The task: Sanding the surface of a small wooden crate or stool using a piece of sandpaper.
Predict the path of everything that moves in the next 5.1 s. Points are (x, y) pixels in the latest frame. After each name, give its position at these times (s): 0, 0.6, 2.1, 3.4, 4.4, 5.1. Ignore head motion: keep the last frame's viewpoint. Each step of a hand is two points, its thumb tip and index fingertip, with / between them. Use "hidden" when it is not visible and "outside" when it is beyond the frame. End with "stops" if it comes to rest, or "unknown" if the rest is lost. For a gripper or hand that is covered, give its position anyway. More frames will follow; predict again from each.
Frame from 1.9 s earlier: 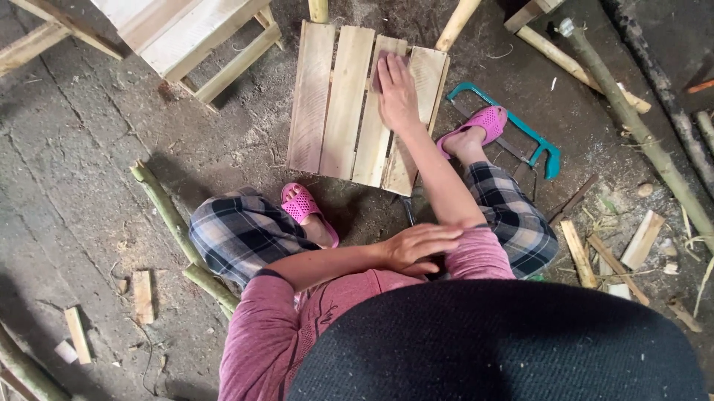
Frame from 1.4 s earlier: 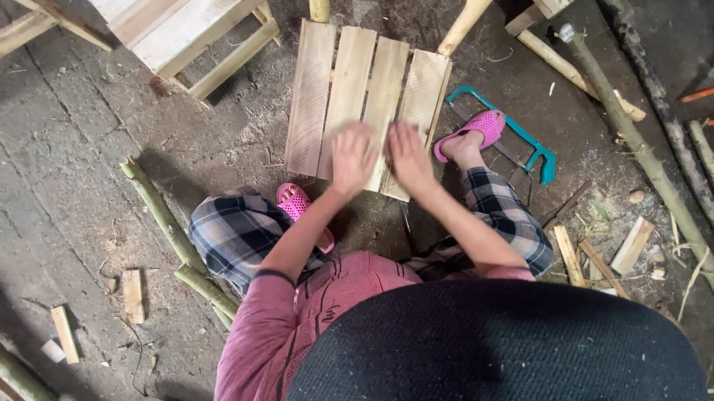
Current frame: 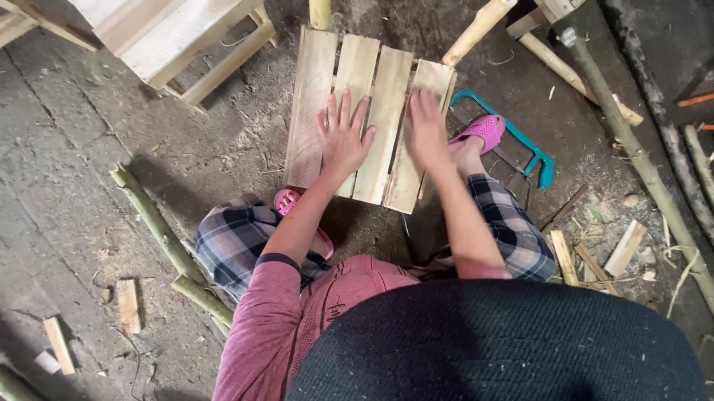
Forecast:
reddish-brown sandpaper piece: (424, 108) (420, 116) (410, 141) (410, 181) (429, 93) (422, 104)
right hand: (412, 124)/(410, 96) (406, 127)/(407, 101) (399, 148)/(397, 120) (395, 188)/(399, 162) (406, 109)/(418, 86) (399, 118)/(411, 91)

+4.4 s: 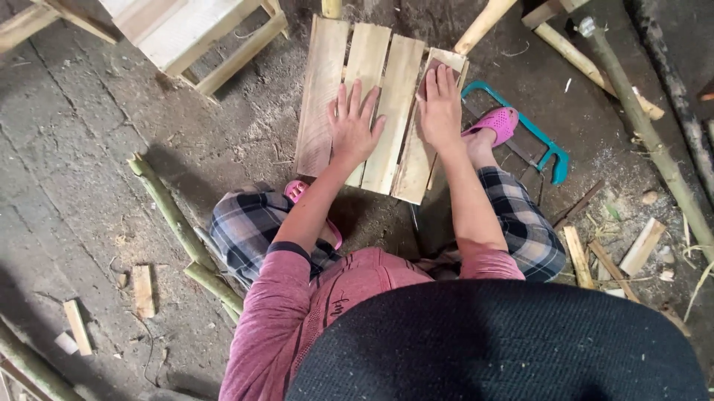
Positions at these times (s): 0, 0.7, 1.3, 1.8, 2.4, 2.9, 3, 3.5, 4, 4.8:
reddish-brown sandpaper piece: (440, 82) (432, 93) (438, 88) (438, 89) (435, 105) (428, 139) (437, 97) (425, 146) (420, 174) (434, 117)
right hand: (416, 98)/(428, 75) (408, 107)/(421, 80) (416, 100)/(427, 75) (415, 110)/(426, 81) (413, 119)/(421, 92) (408, 146)/(416, 120) (414, 110)/(426, 83) (407, 157)/(413, 128) (401, 184)/(409, 158) (411, 126)/(419, 101)

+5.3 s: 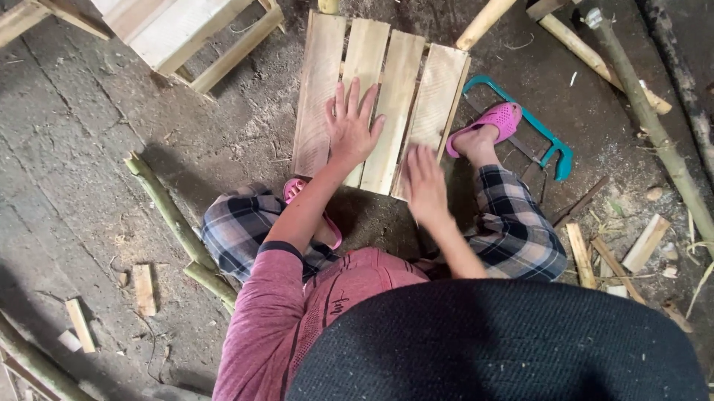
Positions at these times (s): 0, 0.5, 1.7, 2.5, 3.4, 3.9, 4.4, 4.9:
reddish-brown sandpaper piece: (419, 164) (415, 173) (419, 167) (431, 134) (449, 141) (440, 144) (437, 140) (425, 134)
right hand: (401, 172)/(409, 146) (397, 179)/(411, 152) (404, 176)/(409, 148) (412, 142)/(422, 113) (459, 155)/(467, 142) (449, 175)/(453, 142) (437, 147)/(438, 149) (422, 158)/(420, 132)

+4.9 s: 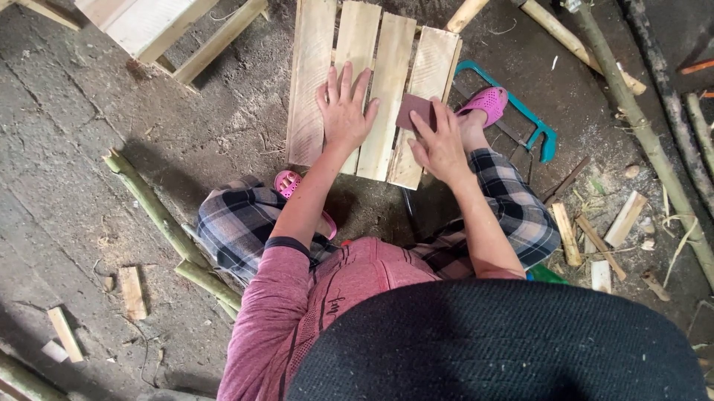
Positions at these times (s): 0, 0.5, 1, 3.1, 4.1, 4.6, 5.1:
reddish-brown sandpaper piece: (416, 114) (417, 132) (416, 133) (386, 69) (404, 13) (391, 170) (434, 109)
left hand: (378, 98)/(363, 67) (377, 98)/(363, 67) (379, 98)/(364, 66) (356, 100)/(344, 74) (330, 74)/(290, 56) (358, 86)/(325, 61) (396, 132)/(390, 100)
right hand: (414, 139)/(412, 112) (406, 165)/(422, 125) (408, 164)/(414, 128) (373, 84)/(367, 59) (381, 35)/(388, 3) (392, 181)/(387, 164) (417, 108)/(428, 86)

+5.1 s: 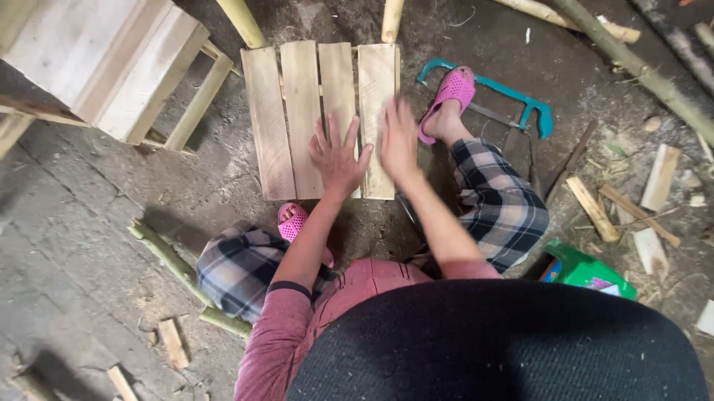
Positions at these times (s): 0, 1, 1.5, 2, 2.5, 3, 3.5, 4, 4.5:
reddish-brown sandpaper piece: (398, 116) (402, 90) (404, 76) (364, 112) (361, 143) (367, 145) (370, 137) (370, 142) (362, 119)
left hand: (371, 144)/(358, 117) (372, 145)/(357, 118) (361, 139)/(352, 114) (334, 132)/(317, 113) (328, 130)/(314, 114) (213, 94)/(173, 71) (196, 98)/(188, 103) (247, 137)/(233, 120) (299, 125)/(265, 116)
right hand: (382, 119)/(388, 96) (399, 155)/(398, 136) (400, 87)/(397, 70) (355, 132)/(345, 110) (348, 155)/(341, 135) (360, 167)/(357, 143) (371, 158)/(361, 134) (368, 163)/(365, 137) (353, 133)/(346, 111)

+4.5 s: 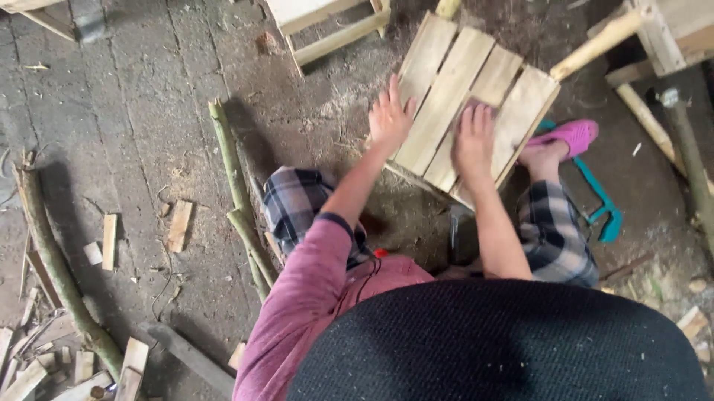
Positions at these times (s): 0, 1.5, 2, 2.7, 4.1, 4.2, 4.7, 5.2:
reddish-brown sandpaper piece: (475, 118) (488, 51) (452, 86) (488, 77) (473, 158) (479, 144) (455, 144) (474, 94)
left hand: (415, 96)/(393, 72) (408, 89)/(385, 81) (404, 89)/(383, 83) (417, 93)/(393, 84) (412, 91)/(385, 83) stops
right hand: (459, 126)/(468, 103) (468, 61)/(483, 41) (433, 91)/(442, 69) (468, 85)/(481, 62) (470, 170)/(469, 143) (470, 155)/(473, 128) (442, 148)/(449, 126) (454, 107)/(462, 81)

